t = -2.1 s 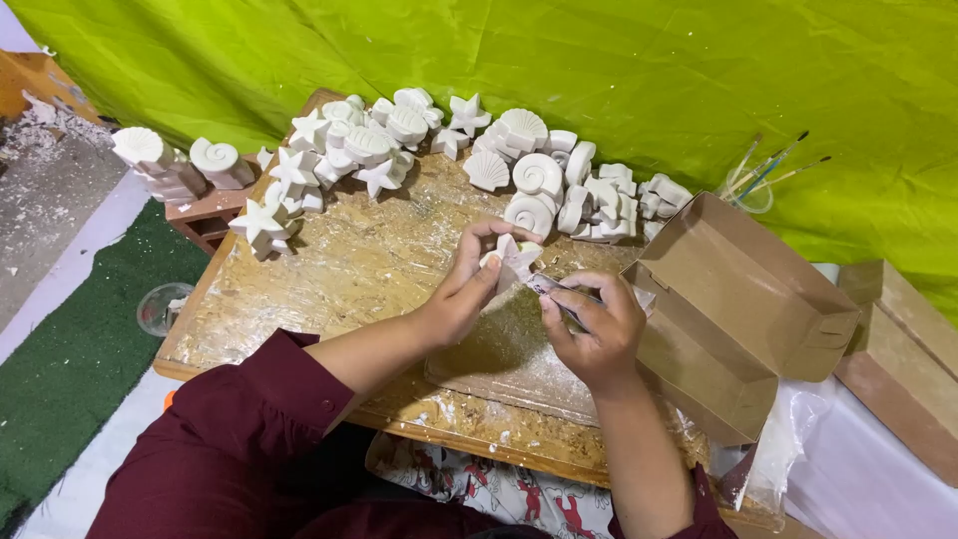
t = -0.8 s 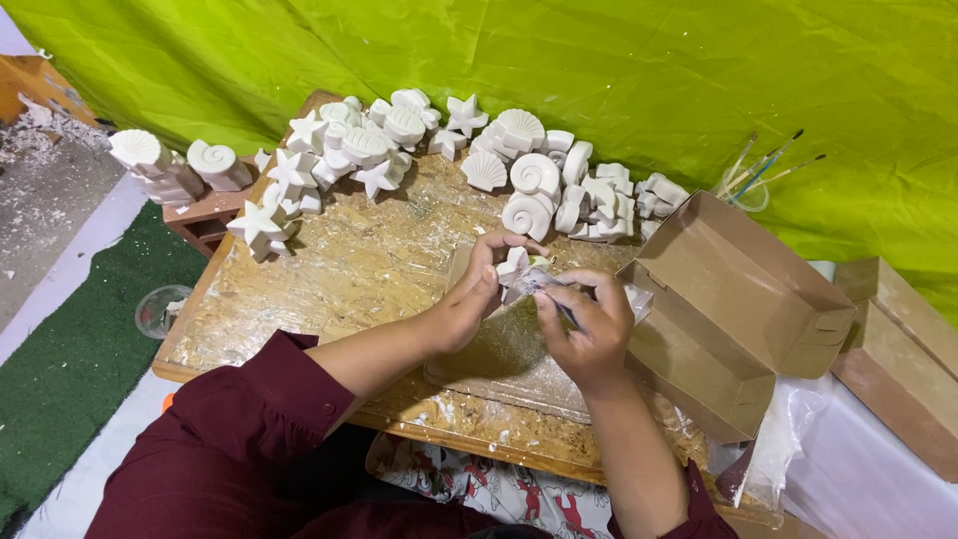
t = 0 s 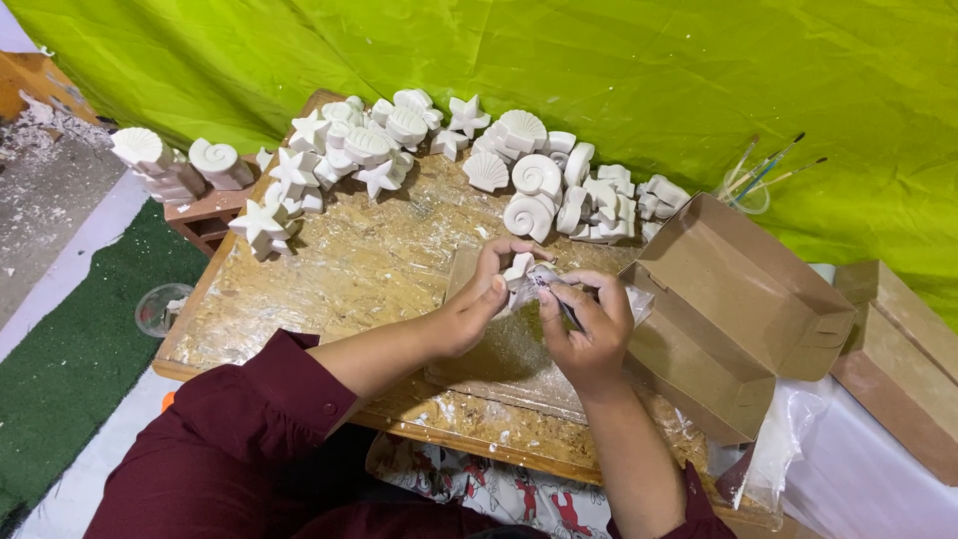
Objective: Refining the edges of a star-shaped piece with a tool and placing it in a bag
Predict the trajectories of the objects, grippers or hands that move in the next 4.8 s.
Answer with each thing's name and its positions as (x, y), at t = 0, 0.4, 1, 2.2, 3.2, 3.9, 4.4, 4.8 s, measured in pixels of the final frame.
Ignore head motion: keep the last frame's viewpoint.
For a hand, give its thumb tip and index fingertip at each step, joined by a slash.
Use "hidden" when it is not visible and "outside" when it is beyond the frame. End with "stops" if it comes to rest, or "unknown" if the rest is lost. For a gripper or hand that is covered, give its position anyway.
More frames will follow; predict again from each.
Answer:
small dark-handled scraping blade: (557, 296) (559, 295) (557, 295) (554, 294) (543, 296) (557, 292) (532, 313) (549, 294)
left hand: (507, 278)/(537, 251) (508, 278)/(531, 248) (501, 275)/(526, 247) (507, 283)/(528, 247) (489, 264)/(525, 241) (487, 254)/(535, 249) (478, 238)/(526, 238) (480, 239)/(528, 240)
right hand: (545, 292)/(551, 291) (548, 290)/(554, 293) (544, 292)/(550, 292) (545, 294)/(550, 294) (532, 295)/(536, 294) (549, 284)/(551, 288) (519, 301)/(519, 304) (535, 280)/(535, 286)

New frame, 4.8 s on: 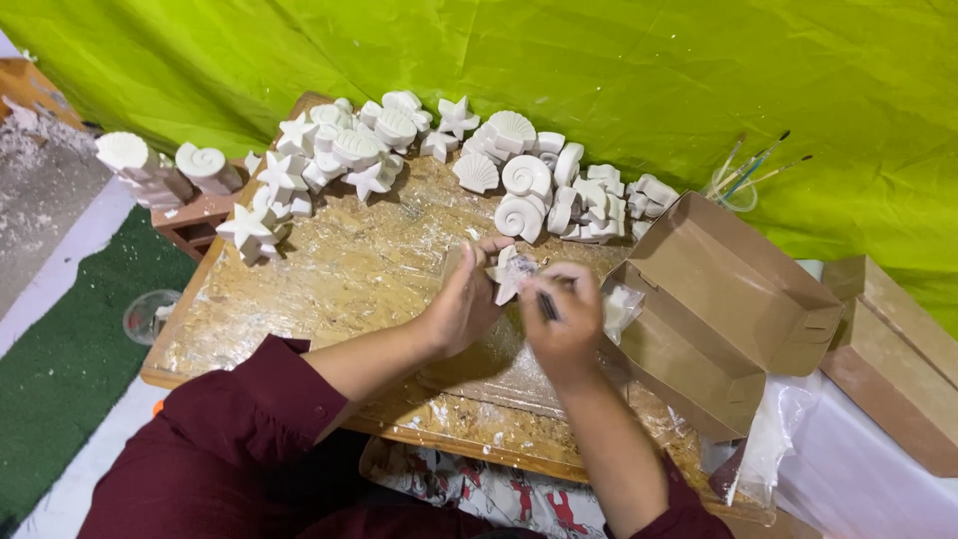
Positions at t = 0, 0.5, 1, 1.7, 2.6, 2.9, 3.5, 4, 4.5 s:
small dark-handled scraping blade: (540, 295) (524, 312) (542, 295) (546, 288) (529, 306) (546, 290) (545, 288) (553, 284) (530, 302)
left hand: (469, 241)/(518, 241) (468, 239)/(520, 239) (464, 237)/(526, 235) (461, 245)/(522, 242) (446, 238)/(512, 234) (470, 256)/(524, 249) (454, 243)/(518, 242) stops
right hand: (526, 281)/(526, 287) (512, 295)/(510, 298) (529, 283)/(529, 286) (533, 277)/(534, 278) (512, 291)/(513, 293) (532, 275)/(534, 274) (531, 278)/(533, 278) (539, 272)/(546, 275) (517, 292)/(518, 293)

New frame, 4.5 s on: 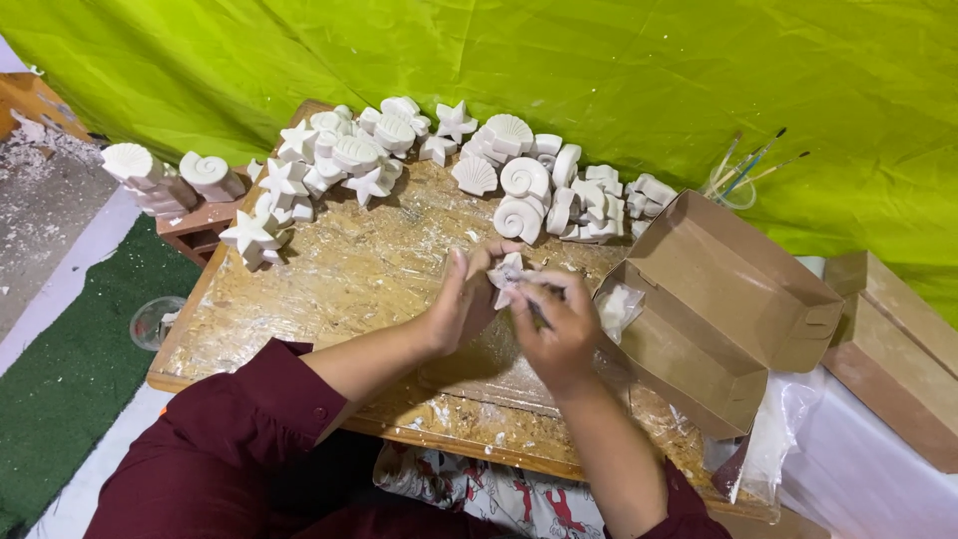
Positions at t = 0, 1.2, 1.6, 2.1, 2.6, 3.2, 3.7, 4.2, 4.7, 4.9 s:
white plaster star: (507, 277) (510, 265) (516, 264) (504, 247) (485, 245) (480, 237) (488, 249) (501, 269) (497, 267) (492, 260)
small dark-handled scraping blade: (528, 302) (549, 287) (560, 292) (568, 291) (555, 292) (538, 292) (540, 300) stops
left hand: (456, 249)/(523, 248) (490, 267)/(501, 231) (503, 283)/(504, 227) (498, 267)/(504, 221) (463, 230)/(498, 214) (501, 276)/(473, 204) (499, 276)/(480, 216) (517, 293)/(500, 238) (514, 291)/(497, 237) (510, 284)/(491, 231)
right hand: (515, 292)/(516, 293) (525, 288)/(532, 274) (542, 281)/(551, 281) (545, 279)/(549, 276) (500, 338)/(509, 332) (526, 297)/(527, 287) (526, 302)/(531, 295) (535, 303)/(533, 301) stops

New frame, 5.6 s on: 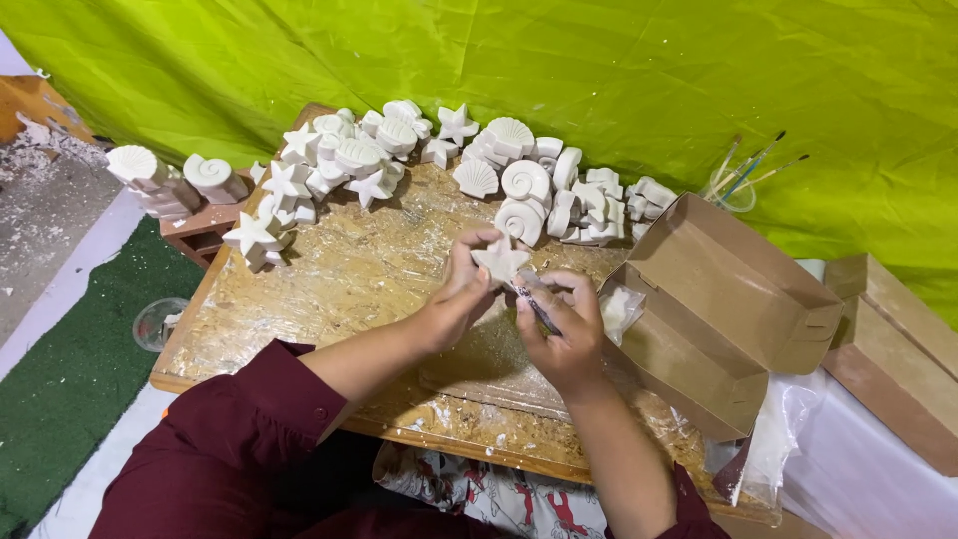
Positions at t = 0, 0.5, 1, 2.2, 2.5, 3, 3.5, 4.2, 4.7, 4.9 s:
white plaster star: (500, 262) (500, 262) (509, 264) (508, 271) (504, 269) (508, 274) (524, 288) (509, 270) (504, 253) (506, 252)
small dark-handled scraping blade: (536, 307) (538, 305) (561, 289) (554, 291) (537, 300) (540, 302) (561, 292) (552, 298) (555, 298) (562, 296)
left hand: (490, 274)/(501, 237) (484, 259)/(507, 236) (499, 269)/(515, 228) (492, 254)/(517, 236) (488, 258)/(518, 234) (505, 255)/(528, 233) (525, 280)/(545, 245) (517, 291)/(528, 248) (521, 286)/(542, 257) (521, 283)/(545, 260)
right hand: (523, 303)/(525, 301) (524, 298)/(525, 287) (550, 284)/(547, 280) (539, 289)/(543, 282) (525, 296)/(523, 285) (527, 298)/(528, 285) (551, 285)/(553, 277) (539, 294)/(540, 288) (543, 295)/(544, 292) (546, 294)/(548, 292)

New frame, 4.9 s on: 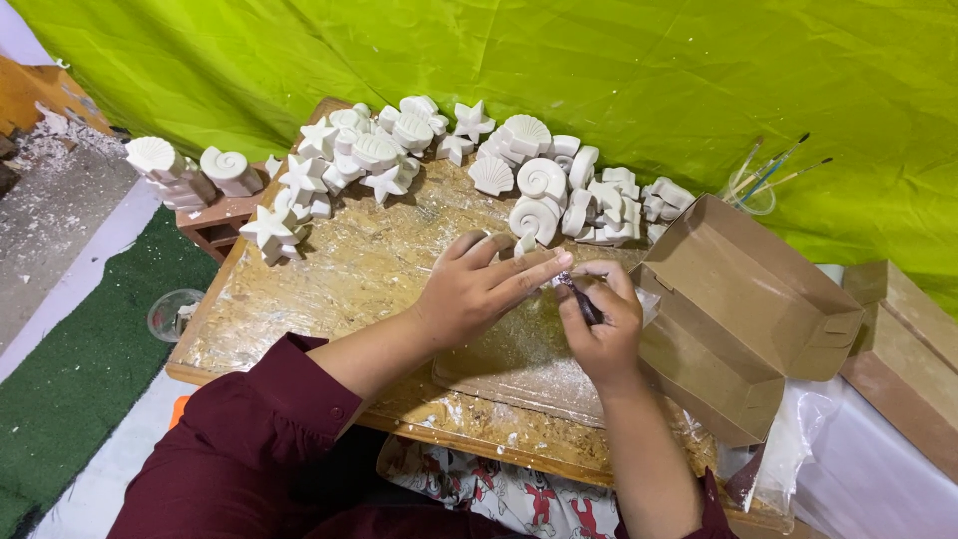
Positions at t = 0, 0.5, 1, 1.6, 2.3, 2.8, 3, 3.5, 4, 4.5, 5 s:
white plaster star: (525, 250) (527, 267) (530, 276) (522, 263) (518, 260) (519, 246) (521, 237) (517, 240) (522, 236) (525, 243) (525, 249)
small dark-handled scraping blade: (578, 296) (597, 287) (604, 289) (597, 291) (559, 311) (550, 316) (540, 318) (553, 306) (553, 322) (553, 316) (570, 320)
left hand: (539, 283)/(564, 260) (531, 295)/(540, 240) (535, 286)/(540, 266) (497, 237)/(530, 225) (497, 241)/(532, 239) (496, 234)/(528, 217) (503, 236)/(509, 205) (523, 260)/(516, 207) (518, 262)/(513, 212) (516, 263)/(512, 205) (514, 254)/(524, 207)
right hand: (561, 294)/(563, 292) (587, 283)/(584, 289) (593, 285)/(590, 289) (590, 290)/(587, 294) (548, 312)/(544, 307) (538, 318)/(532, 312) (529, 326)/(522, 320) (553, 319)/(544, 297) (538, 329)/(529, 323) (541, 325)/(534, 315) (558, 323)/(549, 311)

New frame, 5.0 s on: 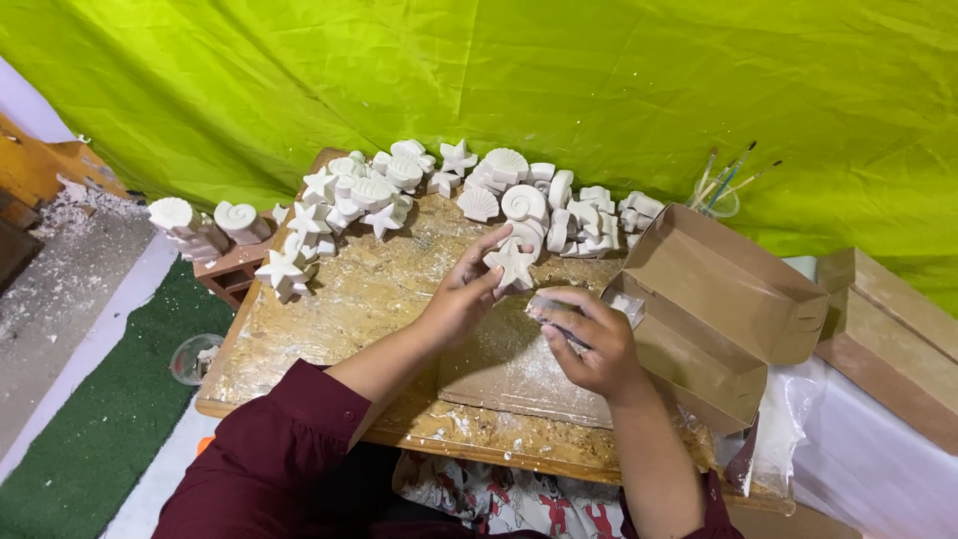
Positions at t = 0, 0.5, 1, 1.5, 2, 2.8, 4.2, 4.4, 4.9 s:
white plaster star: (510, 265) (507, 269) (508, 288) (520, 292) (517, 295) (528, 308) (551, 317) (550, 321) (551, 348)
small dark-handled scraping blade: (555, 323) (547, 354) (552, 345) (552, 345) (552, 345) (552, 345) hidden hidden hidden
clear plastic bag: (783, 419) (783, 419) (783, 419) (792, 416) (829, 407) (627, 292) (600, 327) (604, 329) (613, 338)
left hand: (500, 270)/(506, 228) (507, 278)/(503, 234) (512, 276)/(516, 263) (526, 305)/(527, 272) (518, 281)/(525, 270) (523, 307)/(535, 281) (538, 329)/(551, 288) (536, 326)/(545, 287) (555, 369)/(560, 323)
right hand: (544, 328)/(536, 318) (554, 363)/(552, 355) (820, 436)/(831, 428) (780, 442)/(792, 439) (843, 460)/(861, 468) (680, 362)/(690, 366) (643, 366)/(640, 350) (619, 366)/(635, 361) (554, 369)/(564, 359)

